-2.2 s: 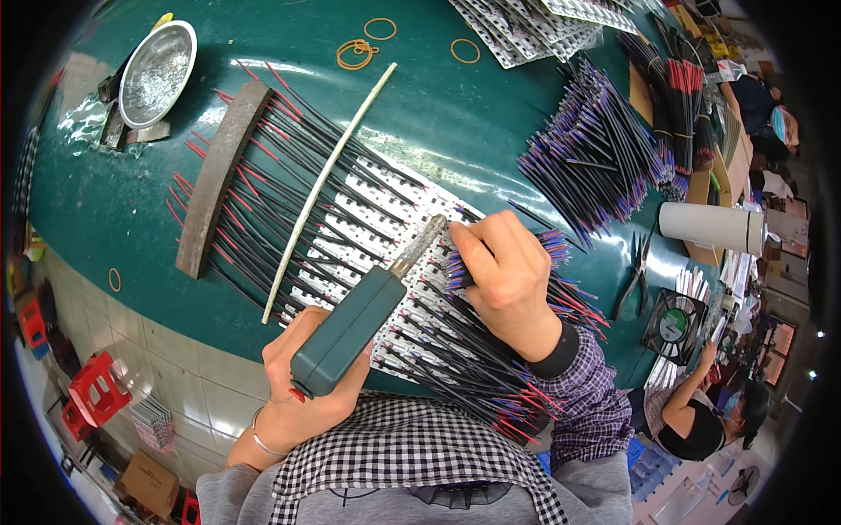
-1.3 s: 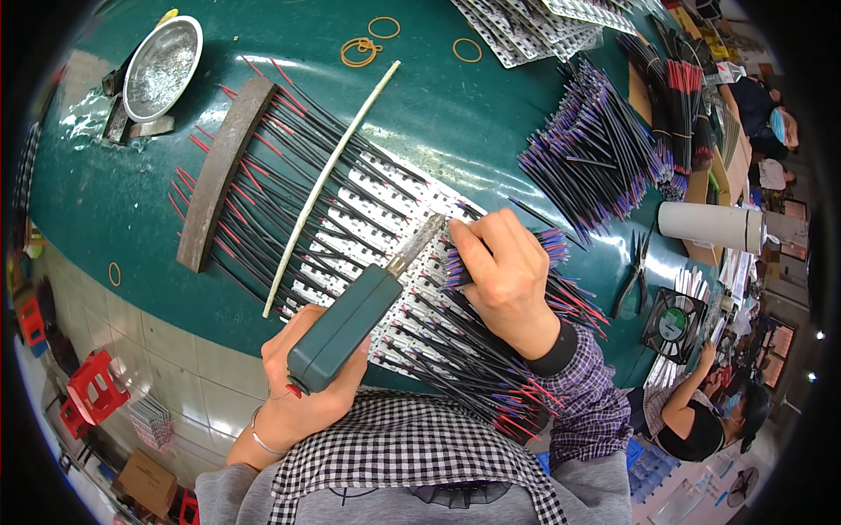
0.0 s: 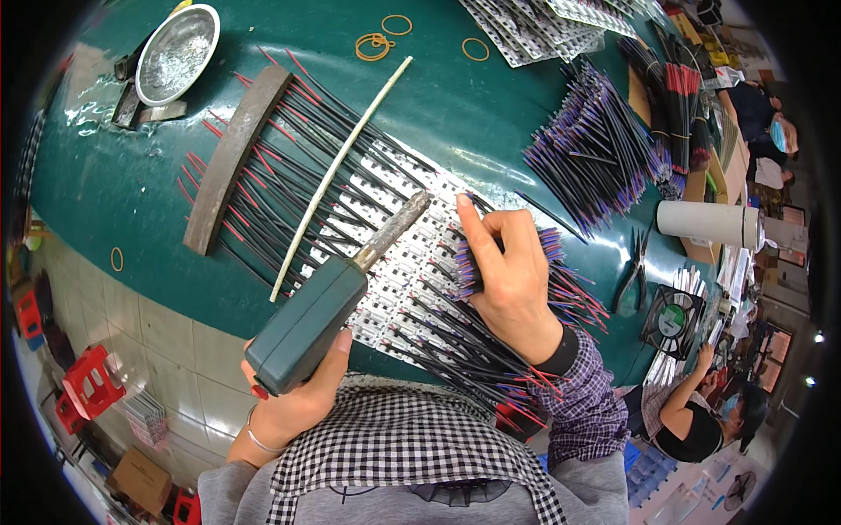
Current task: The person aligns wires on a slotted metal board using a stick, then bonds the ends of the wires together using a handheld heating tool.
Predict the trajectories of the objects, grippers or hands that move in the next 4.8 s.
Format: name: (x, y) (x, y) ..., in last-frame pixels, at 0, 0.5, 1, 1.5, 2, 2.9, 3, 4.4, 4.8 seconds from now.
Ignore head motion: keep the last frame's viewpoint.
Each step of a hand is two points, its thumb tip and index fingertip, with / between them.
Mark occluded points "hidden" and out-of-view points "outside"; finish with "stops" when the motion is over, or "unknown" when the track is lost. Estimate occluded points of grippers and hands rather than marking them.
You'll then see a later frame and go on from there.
dark green soldering gun: (328, 295) (348, 298) (364, 301) (362, 301) (358, 306) (333, 311) (330, 309) (356, 319) (342, 323)
handful of black wires with purple tips: (509, 256) (506, 258) (505, 257) (505, 257) (504, 259) (511, 265) (516, 270) (499, 274) (498, 274)
left hand: (347, 337)/(334, 317) (351, 339)/(346, 315) (359, 340)/(354, 327) (357, 340)/(351, 331) (356, 343)/(351, 327) (345, 352)/(336, 330) (344, 351)/(335, 331) (349, 356)/(347, 342) (344, 362)/(338, 351)
right hand: (477, 256)/(463, 199) (478, 258)/(460, 223) (466, 254)/(461, 230) (466, 253)/(459, 230) (465, 255)/(459, 233) (473, 263)/(466, 227) (480, 264)/(472, 225) (458, 269)/(451, 244) (457, 268)/(451, 242)

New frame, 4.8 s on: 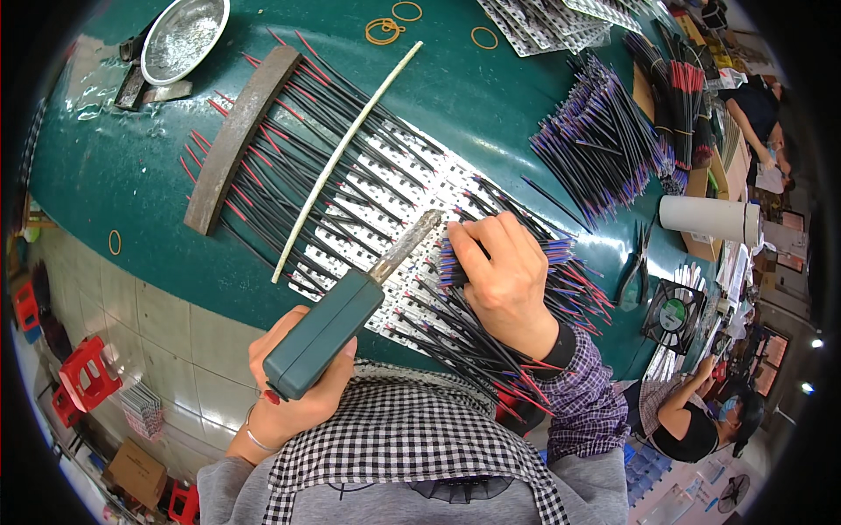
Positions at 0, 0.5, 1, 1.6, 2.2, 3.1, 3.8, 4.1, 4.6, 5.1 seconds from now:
dark green soldering gun: (346, 307) (357, 308) (361, 308) (327, 305) (339, 315) (357, 322) (345, 324) (353, 325) (332, 333) (310, 320)
handful of black wires with purple tips: (505, 260) (503, 263) (501, 265) (514, 275) (498, 275) (497, 274) (496, 278) (495, 278) (494, 279) (503, 298)
left hand: (346, 348)/(341, 336) (351, 346)/(348, 330) (351, 348)/(345, 333) (335, 347)/(325, 322) (340, 356)/(334, 336) (345, 363)/(337, 347) (342, 359)/(337, 347) (343, 363)/(336, 350) (343, 372)/(333, 357) (326, 370)/(317, 335)
right hand: (463, 253)/(458, 227) (460, 258)/(456, 232) (456, 260)/(454, 234) (480, 274)/(466, 224) (456, 274)/(447, 243) (466, 277)/(445, 244) (467, 279)/(446, 245) (459, 275)/(443, 245) (446, 275)/(444, 252) (461, 287)/(453, 248)

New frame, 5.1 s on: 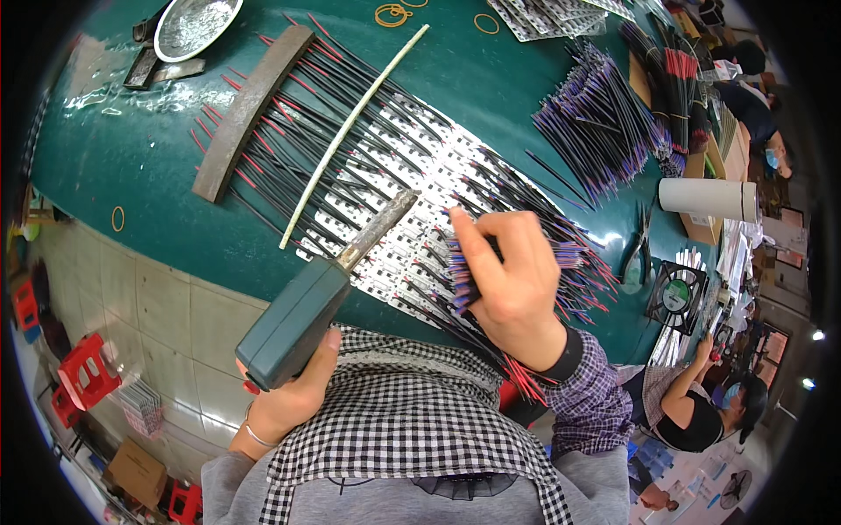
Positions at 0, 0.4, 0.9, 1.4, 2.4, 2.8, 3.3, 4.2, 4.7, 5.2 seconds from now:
dark green soldering gun: (317, 294) (327, 301) (329, 301) (344, 306) (338, 316) (350, 312) (353, 311) (311, 314) (236, 323) (266, 318)
handful of black wires with purple tips: (513, 264) (488, 281) (497, 259) (496, 259) (493, 260) (490, 264) (489, 264) (487, 264) (499, 281) (490, 279)
left hand: (332, 346)/(323, 309) (338, 337)/(331, 315) (337, 338)/(332, 315) (343, 345)/(340, 325) (339, 352)/(334, 339) (343, 351)/(341, 336) (352, 349)/(344, 335) (329, 360)/(318, 324) (281, 356)/(257, 319) (301, 352)/(276, 316)
right hand: (470, 255)/(462, 214) (444, 276)/(435, 245) (466, 258)/(452, 228) (454, 258)/(447, 228) (449, 255)/(446, 229) (444, 260)/(441, 234) (446, 264)/(440, 233) (457, 262)/(427, 237) (469, 273)/(456, 229) (462, 280)/(443, 241)

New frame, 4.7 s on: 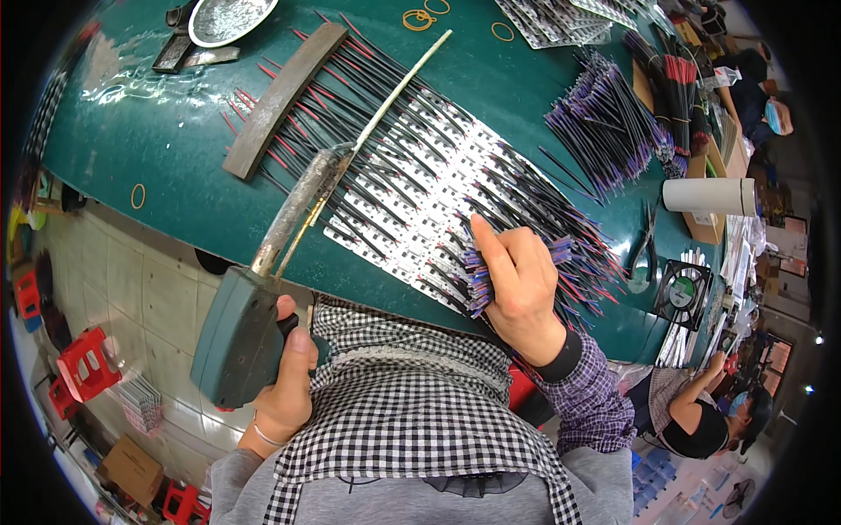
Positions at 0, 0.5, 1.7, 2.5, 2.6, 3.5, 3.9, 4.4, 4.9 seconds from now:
dark green soldering gun: (255, 302) (286, 300) (367, 309) (362, 311) (363, 313) (367, 315) (338, 318) (332, 315) (348, 317)
handful of black wires with purple tips: (516, 266) (507, 266) (505, 267) (503, 266) (503, 267) (503, 268) (501, 268) (502, 276) (499, 274)
left hand: (300, 338)/(278, 300) (319, 337)/(297, 298) (363, 341)/(357, 325) (359, 345)/(355, 328) (359, 347)/(355, 329) (358, 348)/(355, 328) (350, 351)/(341, 329) (341, 348)/(333, 327) (349, 353)/(346, 335)
right hand: (487, 260)/(476, 216) (479, 268)/(463, 228) (477, 271)/(454, 231) (462, 262)/(456, 236) (466, 265)/(454, 235) (458, 262)/(454, 238) (459, 262)/(456, 239) (465, 274)/(452, 232) (457, 271)/(451, 249)

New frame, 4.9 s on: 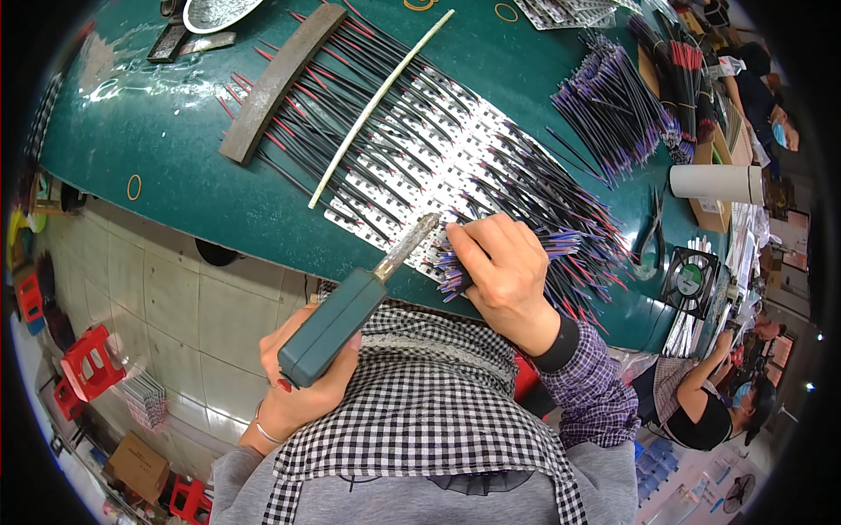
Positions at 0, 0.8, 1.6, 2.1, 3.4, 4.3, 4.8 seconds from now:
dark green soldering gun: (351, 303) (344, 308) (358, 313) (339, 317) (346, 318) (337, 325) (350, 326)
handful of black wires with purple tips: (507, 257) (506, 257) (505, 258) (503, 260) (495, 273) stops
left hand: (352, 341)/(348, 322) (350, 348)/(343, 329) (353, 349)/(347, 331) (347, 354)/(340, 334) (346, 355)/(340, 334) (339, 359)/(333, 346) (342, 361)/(337, 344)
right hand: (463, 255)/(457, 231) (465, 257)/(454, 231) (455, 259)/(453, 237) (453, 260)/(452, 243) (455, 268)/(446, 240) (453, 269)/(445, 244) (462, 278)/(438, 243)

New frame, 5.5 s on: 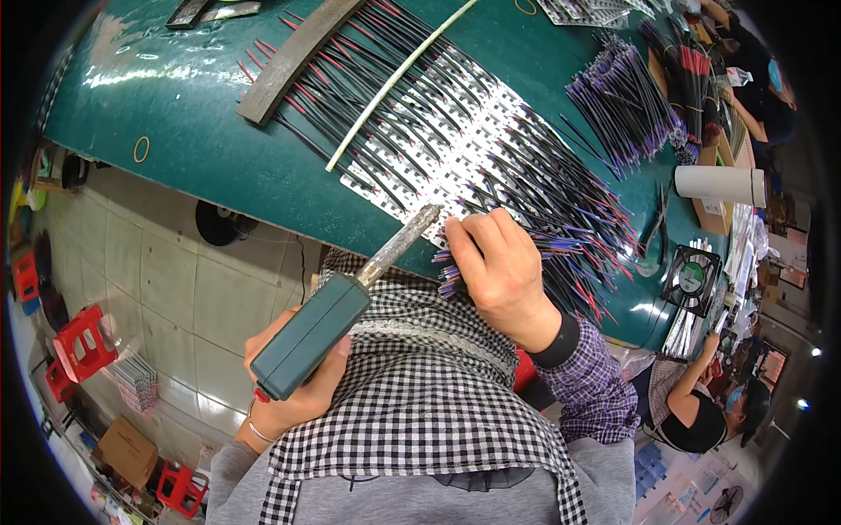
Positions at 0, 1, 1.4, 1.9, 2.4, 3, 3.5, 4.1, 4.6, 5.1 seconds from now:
dark green soldering gun: (334, 310) (347, 310) (334, 315) (345, 315) (346, 316) (192, 214) (200, 62) (205, 54) stops
handful of black wires with purple tips: (505, 257) (497, 265) (496, 265) (496, 268) (496, 270) (501, 265) (653, 187) (573, 151) (540, 180) (537, 181)
long thin pale stick: (396, 76) (396, 76) (396, 76) (396, 76) (396, 76) (396, 76) (396, 76) (394, 74) (330, 244) (323, 257)
left hand: (340, 345)/(335, 322) (343, 347)/(339, 335) (337, 352)/(334, 337) (341, 348)/(339, 332) (342, 350)/(337, 335) (222, 255)/(220, 229) (203, 75)/(202, 103) (391, 117)/(377, 92) (270, 321)/(274, 318) (292, 306)/(294, 301)
right hand: (460, 252)/(457, 227) (454, 260)/(450, 234) (455, 257)/(450, 235) (453, 262)/(449, 235) (452, 265)/(448, 239) (454, 264)/(448, 235) (639, 175)/(647, 147) (539, 139)/(550, 137) (510, 175)/(514, 164) (504, 174)/(510, 161)

